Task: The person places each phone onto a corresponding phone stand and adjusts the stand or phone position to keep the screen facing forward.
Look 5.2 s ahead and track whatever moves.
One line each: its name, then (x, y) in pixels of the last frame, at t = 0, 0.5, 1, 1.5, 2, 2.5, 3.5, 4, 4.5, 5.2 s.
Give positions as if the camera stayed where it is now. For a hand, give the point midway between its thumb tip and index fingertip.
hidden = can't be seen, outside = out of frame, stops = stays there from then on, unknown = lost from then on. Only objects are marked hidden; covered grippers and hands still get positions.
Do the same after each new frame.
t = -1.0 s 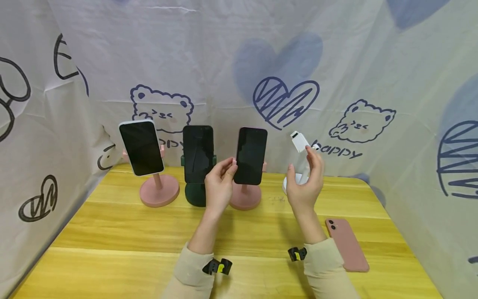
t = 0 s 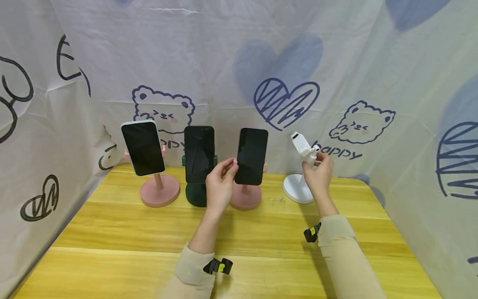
white phone stand: (305, 165) (305, 166) (297, 174) (290, 182) stops
left hand: (235, 161) (235, 161) (235, 162) (235, 161) (236, 160) (263, 156) (286, 160) stops
right hand: (307, 158) (308, 157) (297, 162) (288, 167) (287, 168) (287, 168) (289, 171) (289, 170) (289, 170) (318, 185)

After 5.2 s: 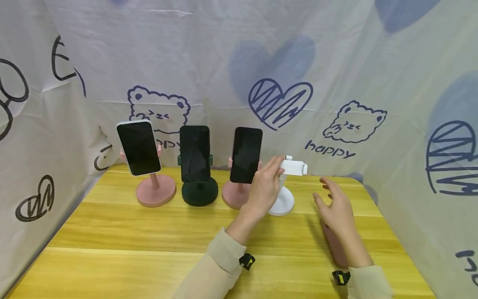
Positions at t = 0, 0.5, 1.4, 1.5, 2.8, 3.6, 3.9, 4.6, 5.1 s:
phone in pink case: (334, 243) (340, 245) (338, 245) (337, 244) (291, 222) (278, 219) (275, 210) (276, 208) (294, 218)
left hand: (281, 162) (282, 163) (281, 162) (280, 162) (271, 183) (261, 187) (251, 182) (252, 180) (260, 185)
right hand: (312, 184) (326, 215) (325, 234) (323, 230) (286, 205) (267, 203) (266, 202) (275, 199) (279, 201)

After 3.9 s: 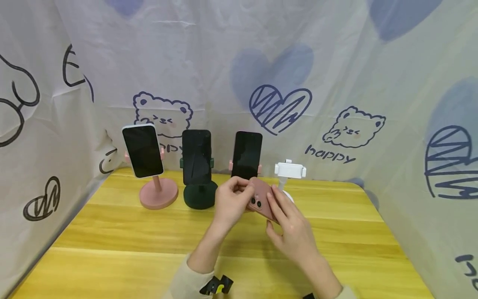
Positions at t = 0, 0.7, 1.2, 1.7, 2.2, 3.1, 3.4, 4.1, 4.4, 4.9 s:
phone in pink case: (266, 200) (266, 197) (281, 199) (287, 197) (290, 191) (292, 189) (301, 175) (322, 145) (318, 137) (307, 141)
left hand: (251, 184) (252, 182) (260, 187) (270, 200) (269, 197) (268, 188) (263, 171) (280, 166) (279, 167) (276, 168)
right hand: (266, 204) (274, 202) (278, 203) (283, 196) (290, 195) (292, 189) (301, 177) (319, 147) (315, 141) (304, 143)

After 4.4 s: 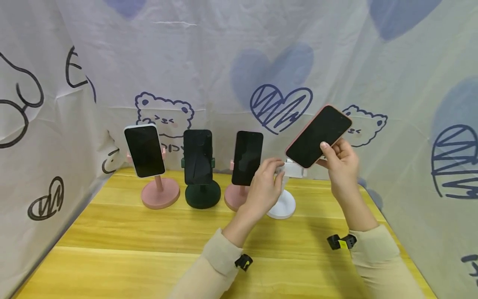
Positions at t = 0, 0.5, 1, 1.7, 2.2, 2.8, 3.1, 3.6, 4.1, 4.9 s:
phone in pink case: (319, 136) (307, 141) (307, 143) (304, 145) (304, 145) (304, 146) (302, 146) (299, 147) (295, 147) (294, 147)
right hand: (316, 140) (305, 143) (303, 144) (301, 147) (300, 147) (301, 148) (300, 149) (296, 149) (294, 146) (298, 125)

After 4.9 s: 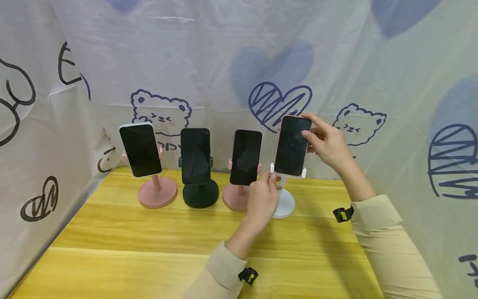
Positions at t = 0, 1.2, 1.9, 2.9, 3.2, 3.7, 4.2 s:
phone in pink case: (293, 146) (294, 149) (294, 151) (294, 152) (294, 153) (293, 155) (292, 158)
right hand: (297, 124) (299, 129) (299, 131) (299, 133) (298, 134) (298, 135) (297, 138)

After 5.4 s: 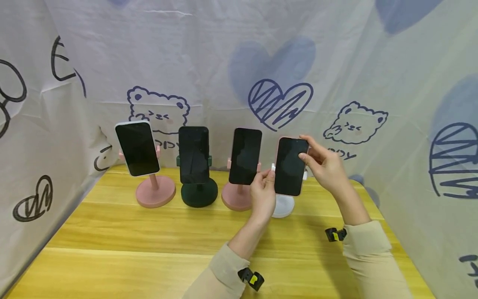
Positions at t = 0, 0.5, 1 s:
left hand: (270, 169) (270, 169) (263, 177)

